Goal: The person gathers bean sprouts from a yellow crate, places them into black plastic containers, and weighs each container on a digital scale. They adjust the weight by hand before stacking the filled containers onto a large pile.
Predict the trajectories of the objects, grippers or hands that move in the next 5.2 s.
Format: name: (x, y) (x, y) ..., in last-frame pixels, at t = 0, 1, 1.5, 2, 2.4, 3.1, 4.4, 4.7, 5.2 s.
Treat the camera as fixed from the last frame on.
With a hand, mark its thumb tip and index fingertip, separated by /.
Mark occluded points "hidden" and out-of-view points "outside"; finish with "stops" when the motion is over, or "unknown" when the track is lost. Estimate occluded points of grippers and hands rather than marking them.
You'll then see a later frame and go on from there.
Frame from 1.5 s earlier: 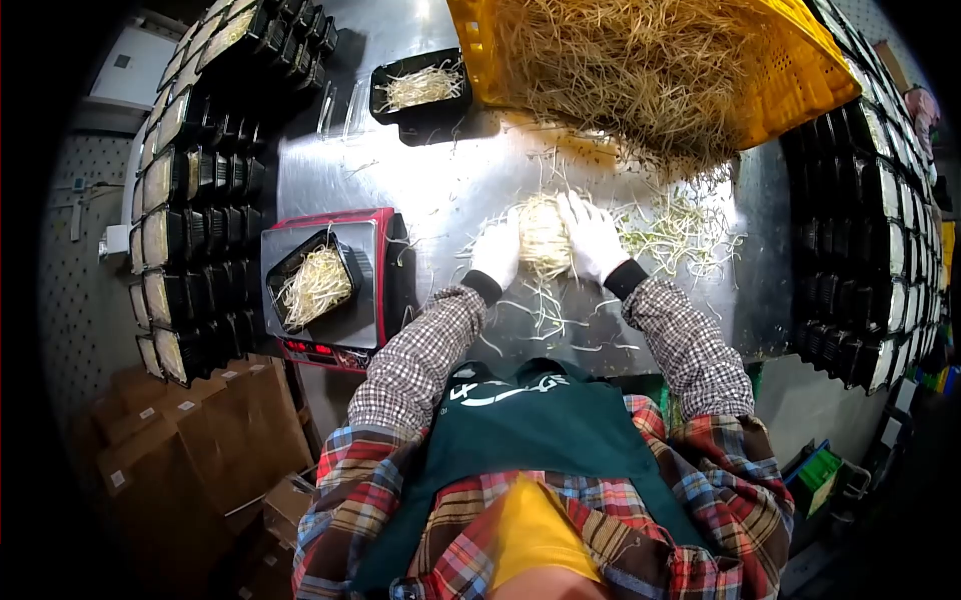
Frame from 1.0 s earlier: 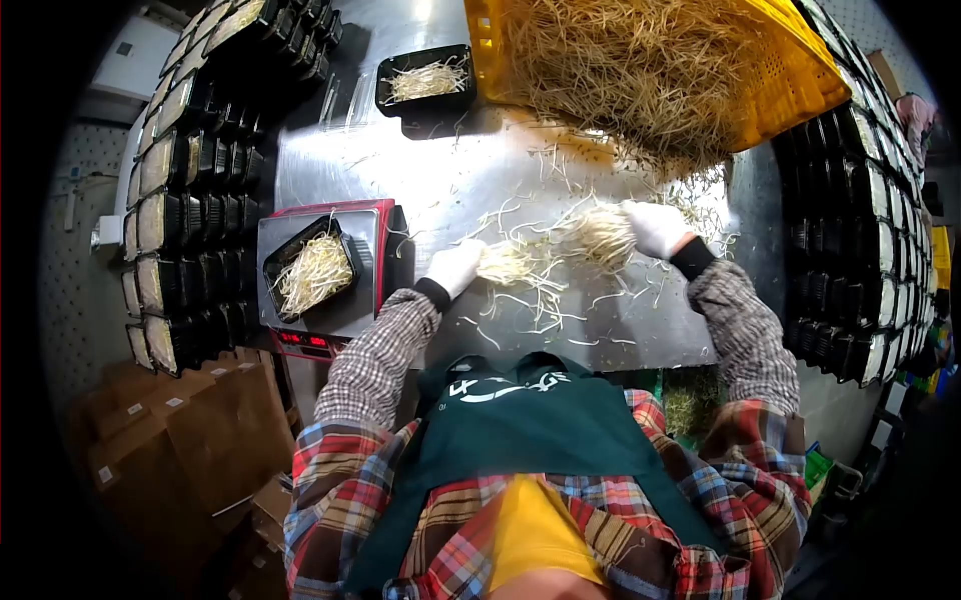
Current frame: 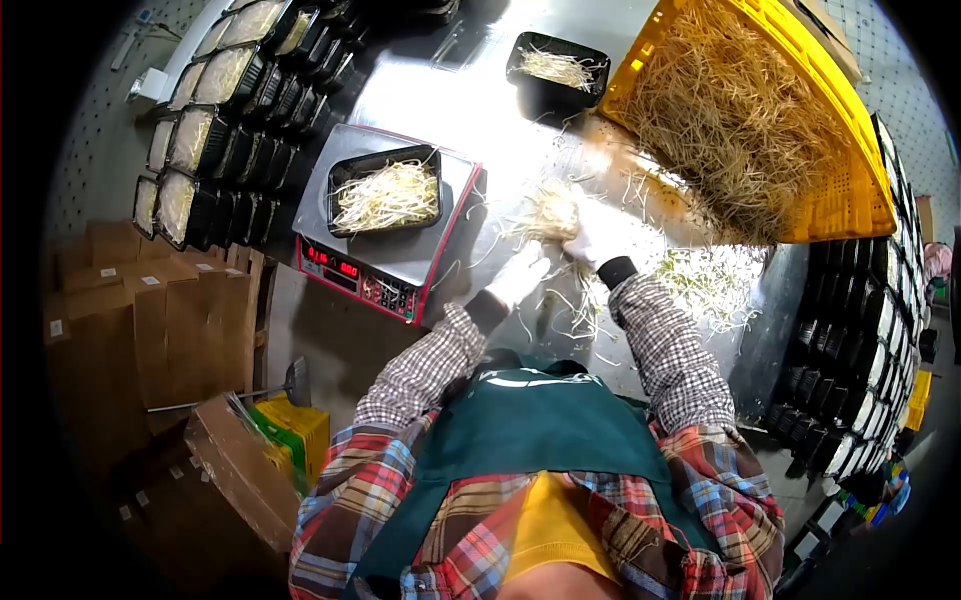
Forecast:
black plastic container: (384, 192) (405, 198) (384, 196) (366, 200) (385, 199) (384, 196) (388, 195) (398, 194) (389, 194)
bunch of bean sprouts: (550, 214) (382, 196) (383, 199) (367, 200) (394, 196) (401, 193) (401, 191) (416, 189) (396, 192)
left hand: (548, 263)/(544, 250) (359, 193)/(358, 162) (396, 196)/(388, 165) (318, 229)/(327, 158) (401, 218)/(394, 164) (391, 204)/(395, 173) (399, 222)/(386, 160) (403, 214)/(395, 162) (365, 222)/(371, 150)
right hand: (566, 245)/(577, 194) (422, 196)/(392, 145) (382, 221)/(376, 174) (412, 208)/(381, 145) (409, 188)/(403, 153) (428, 184)/(435, 189) (424, 183)/(423, 175) (456, 191)/(456, 187) (605, 184)/(597, 158)

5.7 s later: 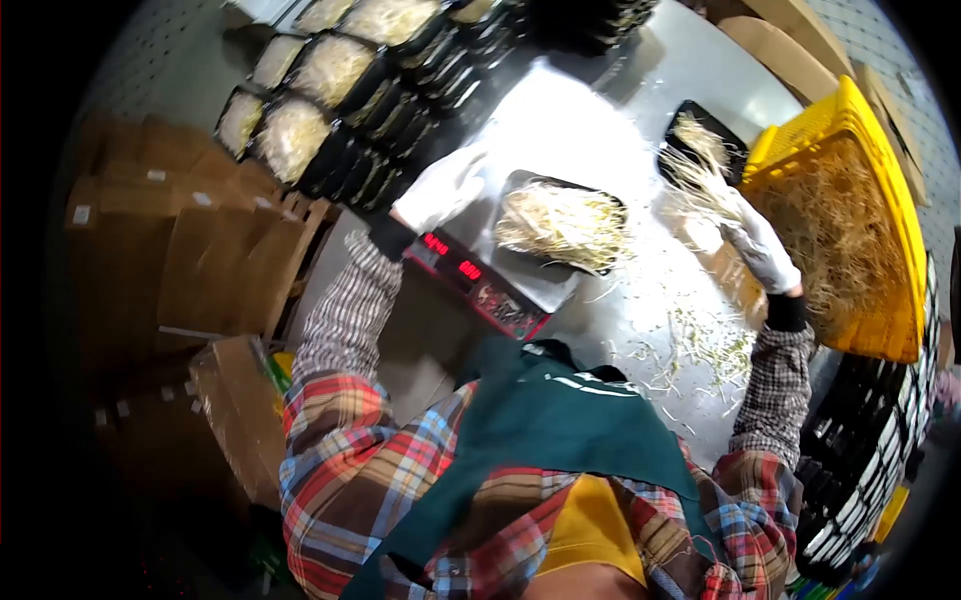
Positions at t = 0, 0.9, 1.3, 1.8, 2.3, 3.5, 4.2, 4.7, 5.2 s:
bunch of bean sprouts: (560, 223) (589, 226) (585, 227) (577, 228) (557, 220) (571, 222) (571, 226) (550, 222) (576, 221)
left hand: (482, 188)/(493, 144) (577, 271)/(592, 184) (576, 250)/(593, 191) (545, 259)/(580, 185) (521, 259)/(517, 162) (549, 238)/(548, 178) (533, 212)/(545, 190) (539, 214)/(534, 172) (557, 237)/(558, 190)
right hand: (724, 223)/(719, 188) (703, 193)/(707, 176) (613, 258)/(617, 227) (734, 238)/(733, 221) (576, 237)/(597, 185) (627, 212)/(630, 180) (621, 221)/(614, 197) (553, 263)/(569, 182) (594, 259)/(597, 183)

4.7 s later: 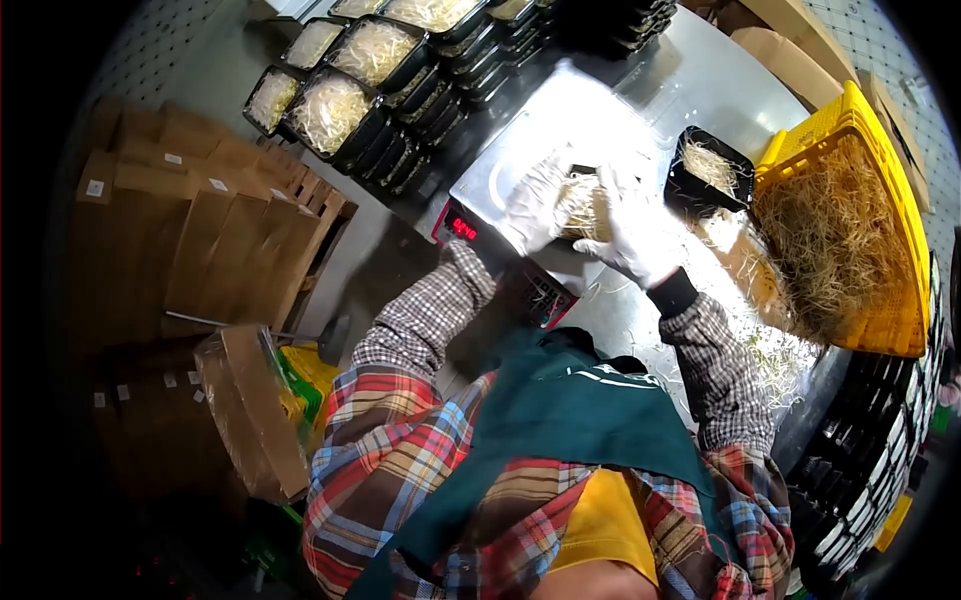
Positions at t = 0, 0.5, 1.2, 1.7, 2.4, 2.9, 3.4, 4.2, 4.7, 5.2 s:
clear plastic lid: hidden hidden hidden hidden hidden hidden (650, 126) (584, 209) stops
bunch of bean sprouts: (581, 207) (605, 208) (607, 209) (590, 208) (595, 212) (590, 213) (590, 213) (590, 213) (601, 217) (602, 220)
left hand: (574, 197)/(571, 156) (591, 219)/(592, 175) (604, 222)/(606, 179) (510, 146)/(509, 123) (595, 198)/(595, 183) (556, 165)/(556, 140) (442, 163)/(448, 152) (561, 198)/(559, 168) (594, 207)/(586, 176) (592, 204)/(582, 175)
right hand: (586, 243)/(605, 165) (625, 242)/(629, 169) (748, 178)/(748, 163) (655, 204)/(653, 198) (608, 198)/(610, 180) (658, 118)/(658, 113) (647, 100)/(647, 96) (649, 181)/(649, 175) (635, 189)/(639, 192) (633, 208)/(655, 197)

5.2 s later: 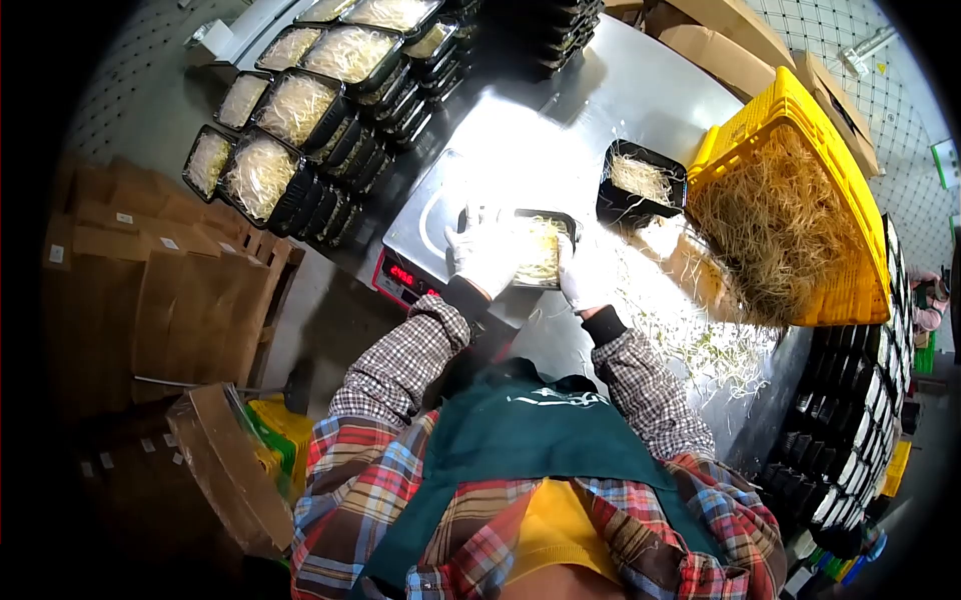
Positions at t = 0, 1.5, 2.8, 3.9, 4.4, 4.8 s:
black plastic container: (518, 247) (512, 84) stops
black plastic container: (643, 178) (643, 178) (661, 166) hidden hidden hidden
clear plastic lid: (518, 244) (513, 79) stops
bunch of bean sprouts: (532, 249) (513, 79) stops
small tuft of bean sprouts: (640, 178) (640, 178) (668, 172) hidden hidden hidden
left hand: (518, 236)/(506, 208) (455, 217)/(458, 202) (647, 179)/(649, 172) (779, 257)/(800, 237) (809, 200)/(810, 188) (817, 203)/(820, 191)
right hand: (559, 235)/(582, 219) (552, 125)/(552, 119) (710, 366)/(722, 352) (844, 300)/(858, 294) (842, 252)/(848, 248) (842, 260)/(847, 255)

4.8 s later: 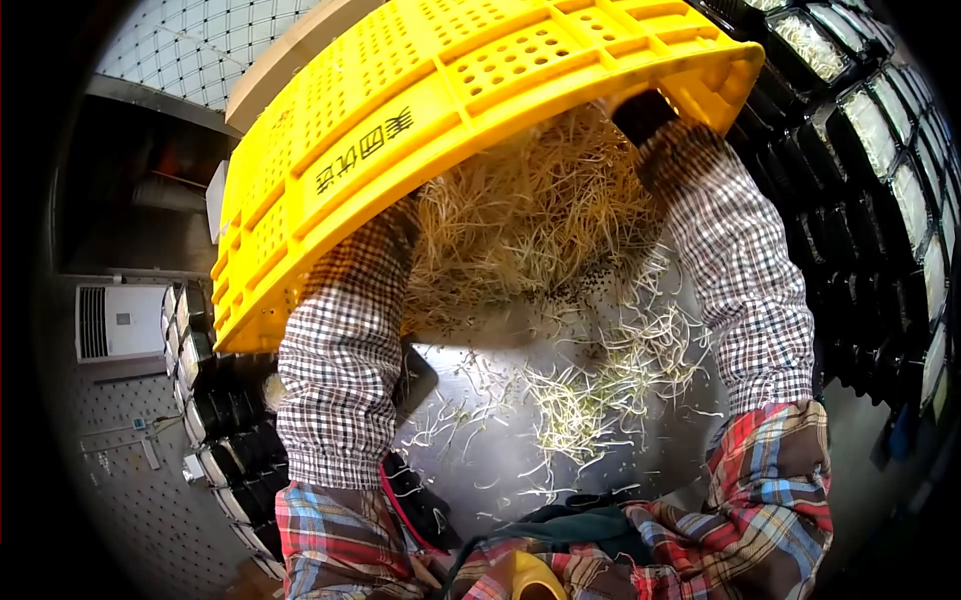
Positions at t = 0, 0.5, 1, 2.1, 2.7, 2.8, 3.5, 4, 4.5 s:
large bunch of bean sprouts: (518, 180) (463, 427) (509, 443) (509, 453) (513, 461) (496, 478) (481, 481) (504, 480) (454, 480)
left hand: (451, 112)/(434, 95) (430, 401)/(394, 364) (496, 436)/(454, 388) (519, 478)/(481, 430) (489, 491)/(479, 464) (474, 488)/(465, 462) (466, 483)/(454, 462) (469, 487)/(462, 466) (473, 498)/(477, 490)
right hand: (593, 69)/(589, 50) (560, 365)/(494, 349) (539, 440)/(499, 377) (547, 474)/(496, 426) (574, 438)/(541, 425) (545, 469)/(501, 459) (519, 474)/(472, 444) (543, 450)/(537, 437) (484, 485)/(450, 432)

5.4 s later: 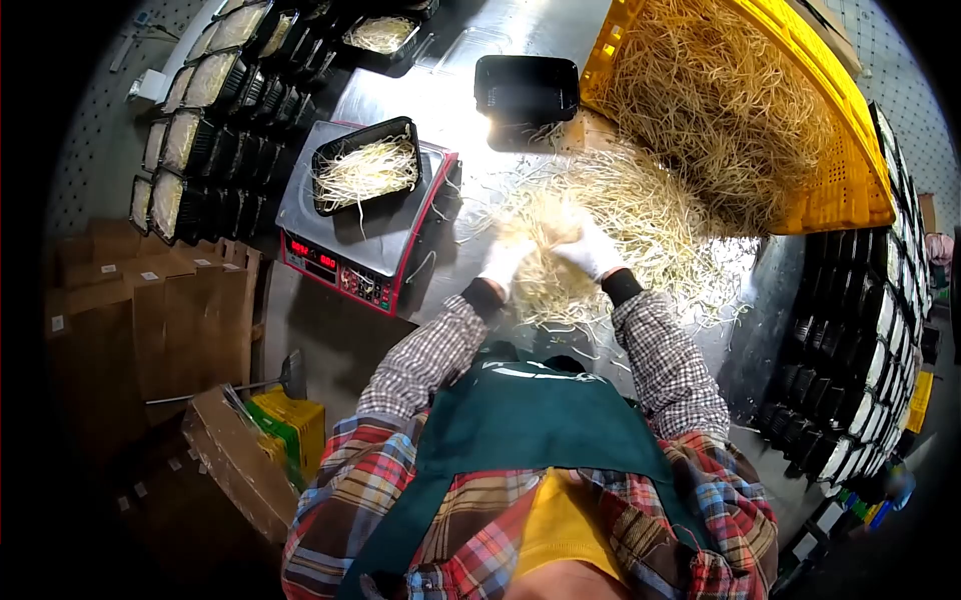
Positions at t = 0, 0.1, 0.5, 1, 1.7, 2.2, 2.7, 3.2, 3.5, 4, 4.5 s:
large bunch of bean sprouts: (544, 240) (544, 243) (544, 241) (543, 241) (562, 253) (566, 244) (560, 254) (602, 265) (563, 221) (519, 231) (523, 236)
left hand: (531, 245)/(529, 233) (531, 241)/(531, 230) (536, 230)/(539, 219) (530, 239)/(527, 221) (495, 282)/(490, 245) (541, 229)/(582, 204) (537, 236)/(549, 221) (538, 253)/(554, 233) (502, 266)/(526, 225) (508, 287)/(505, 258) (360, 209)/(351, 200)
right hand: (555, 243)/(570, 212) (560, 241)/(559, 213) (563, 230)/(563, 204) (565, 236)/(572, 210) (605, 230)/(632, 202) (561, 283)/(603, 227) (592, 268)/(594, 236) (670, 266)/(675, 256) (578, 234)/(595, 199) (530, 253)/(555, 180) (550, 246)/(566, 190)

